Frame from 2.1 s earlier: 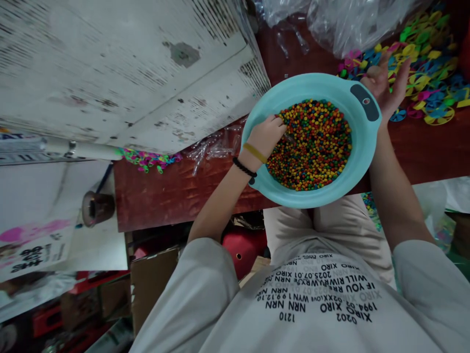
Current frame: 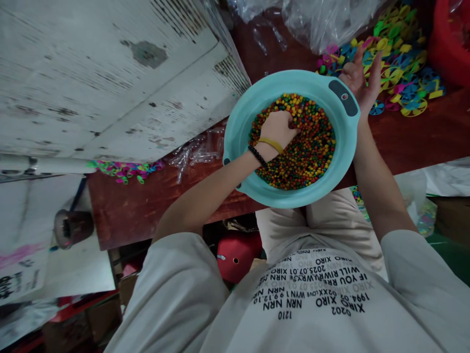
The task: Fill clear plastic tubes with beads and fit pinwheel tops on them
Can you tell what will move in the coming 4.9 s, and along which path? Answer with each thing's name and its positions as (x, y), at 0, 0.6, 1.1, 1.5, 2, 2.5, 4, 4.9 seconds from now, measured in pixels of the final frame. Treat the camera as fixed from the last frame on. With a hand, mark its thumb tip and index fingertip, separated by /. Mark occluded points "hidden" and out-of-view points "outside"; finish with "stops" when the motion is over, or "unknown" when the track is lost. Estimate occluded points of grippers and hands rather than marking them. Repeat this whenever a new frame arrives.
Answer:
clear plastic tube: hidden hidden hidden hidden hidden hidden (292, 158) (274, 141)
left hand: (297, 126)/(294, 123) (302, 153)/(305, 161) (309, 167)/(302, 169) (303, 135)/(298, 128) (306, 149)/(307, 155) (318, 166)/(307, 169) (282, 165)/(282, 171) (282, 148)/(280, 146)
right hand: (377, 50)/(371, 40) (375, 55)/(372, 33) (375, 54)/(367, 34) (373, 52)/(362, 53) (371, 56)/(364, 43) (370, 52)/(359, 53) (371, 51)/(358, 54) (367, 56)/(367, 48)

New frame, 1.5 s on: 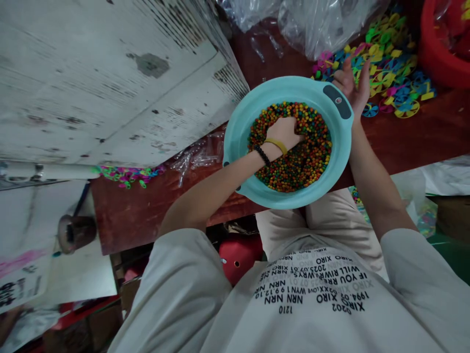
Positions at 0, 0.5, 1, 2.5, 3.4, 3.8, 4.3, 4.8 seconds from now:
clear plastic tube: hidden hidden hidden (290, 160) (272, 144) (254, 144) (266, 156) (273, 141)
left hand: (301, 138)/(296, 131) (304, 151)/(305, 157) (316, 167)/(305, 170) (281, 167)/(280, 174) (279, 151)/(278, 149) (262, 139)/(261, 144) (273, 150)/(269, 156) (282, 149)/(280, 142)
right hand: (365, 57)/(354, 59) (363, 61)/(355, 50) (363, 58)/(352, 59) (363, 56)/(350, 60) (360, 62)/(359, 54) (363, 58)/(357, 57) (361, 53)/(329, 65) (410, 29)/(363, 53)

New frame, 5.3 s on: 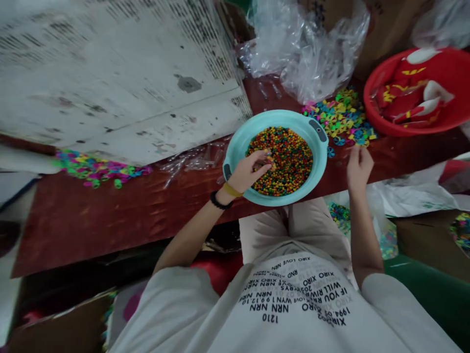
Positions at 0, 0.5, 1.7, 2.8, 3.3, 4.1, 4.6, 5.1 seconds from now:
clear plastic tube: (264, 160) (273, 173) (263, 181) (249, 180) (246, 179) (254, 189) (252, 197) (257, 184)
blue and yellow pinwheel top: hidden (344, 140) (289, 170) (249, 154) (242, 155) (249, 164) (252, 183) (218, 168)
left hand: (273, 167)/(271, 154) (272, 176)/(283, 164) (276, 177)/(277, 171) (242, 159)/(254, 166) (241, 163)/(249, 168) (237, 178)/(251, 174) (228, 193)/(249, 182) (210, 179)/(229, 173)
right hand: (358, 144)/(345, 151) (333, 137)/(331, 134) unknown

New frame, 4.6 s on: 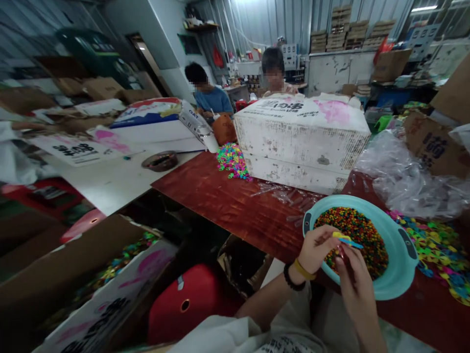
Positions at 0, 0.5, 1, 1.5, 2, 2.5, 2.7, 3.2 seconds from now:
clear plastic tube: (340, 251) (342, 243) (349, 252) (344, 256) (352, 278) (341, 288) (337, 286) (332, 274)
blue and yellow pinwheel top: (347, 240) (334, 214) (341, 232) (334, 234) (344, 246) (316, 264) (312, 260) (318, 242)
left hand: (338, 236)/(342, 237) (333, 219)/(331, 220) (340, 235)/(344, 233) (340, 242)/(352, 241) (343, 258)/(354, 262) (341, 277)/(338, 299) (333, 278)/(339, 291) (331, 254)/(326, 269)
right hand: (338, 258)/(334, 244) (343, 258)/(340, 246) (348, 262)/(344, 250) (345, 265)/(342, 251) (348, 266)/(342, 266) (331, 273)/(332, 298) (326, 268)/(332, 297) (322, 273)/(331, 282)

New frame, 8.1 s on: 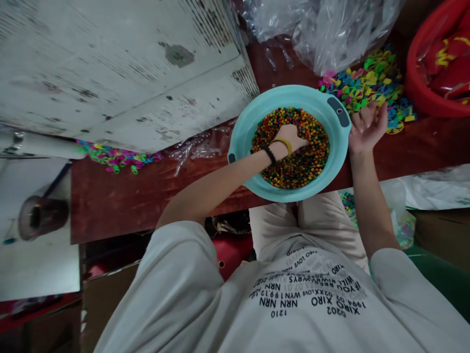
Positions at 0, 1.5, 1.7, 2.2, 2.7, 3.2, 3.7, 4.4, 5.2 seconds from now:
clear plastic tube: hidden hidden hidden hidden (294, 159) (307, 151) hidden hidden hidden
left hand: (306, 145)/(298, 146) (310, 169)/(305, 166) (317, 142)/(311, 144) (303, 128)/(304, 132) (295, 162)/(299, 163) (299, 160)/(294, 169) (294, 133)/(290, 144) (307, 129)/(303, 137) (314, 155)/(310, 161)
right hand: (386, 104)/(379, 107) (389, 103)/(381, 106) (386, 100)/(372, 104) (394, 100)/(378, 101) (374, 105)/(353, 126) (380, 102)/(355, 127) (375, 98)/(356, 123) (376, 96)/(354, 121) (367, 97)/(352, 123)

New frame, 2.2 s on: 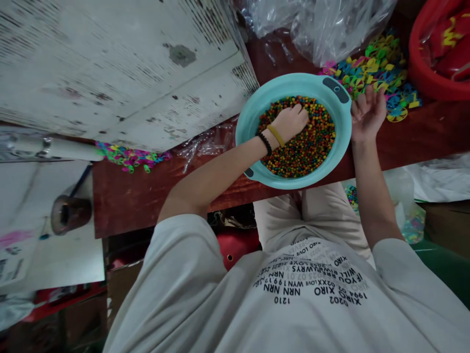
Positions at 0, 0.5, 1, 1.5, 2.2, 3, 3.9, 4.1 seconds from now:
clear plastic tube: hidden (295, 151) (308, 143) hidden hidden hidden (297, 127) (290, 132)
left hand: (303, 119)/(305, 124) (296, 154)/(300, 154) (300, 152)/(295, 161) (294, 125)/(291, 136) (307, 120)/(304, 129) (315, 146)/(312, 153) (300, 136)/(300, 117) (292, 143)/(292, 118)
right hand: (396, 84)/(379, 87) (374, 90)/(354, 115) (380, 87)/(356, 116) (375, 84)/(357, 112) (376, 82)/(354, 110) (367, 83)/(353, 112) (371, 86)/(353, 117) (399, 83)/(368, 106)

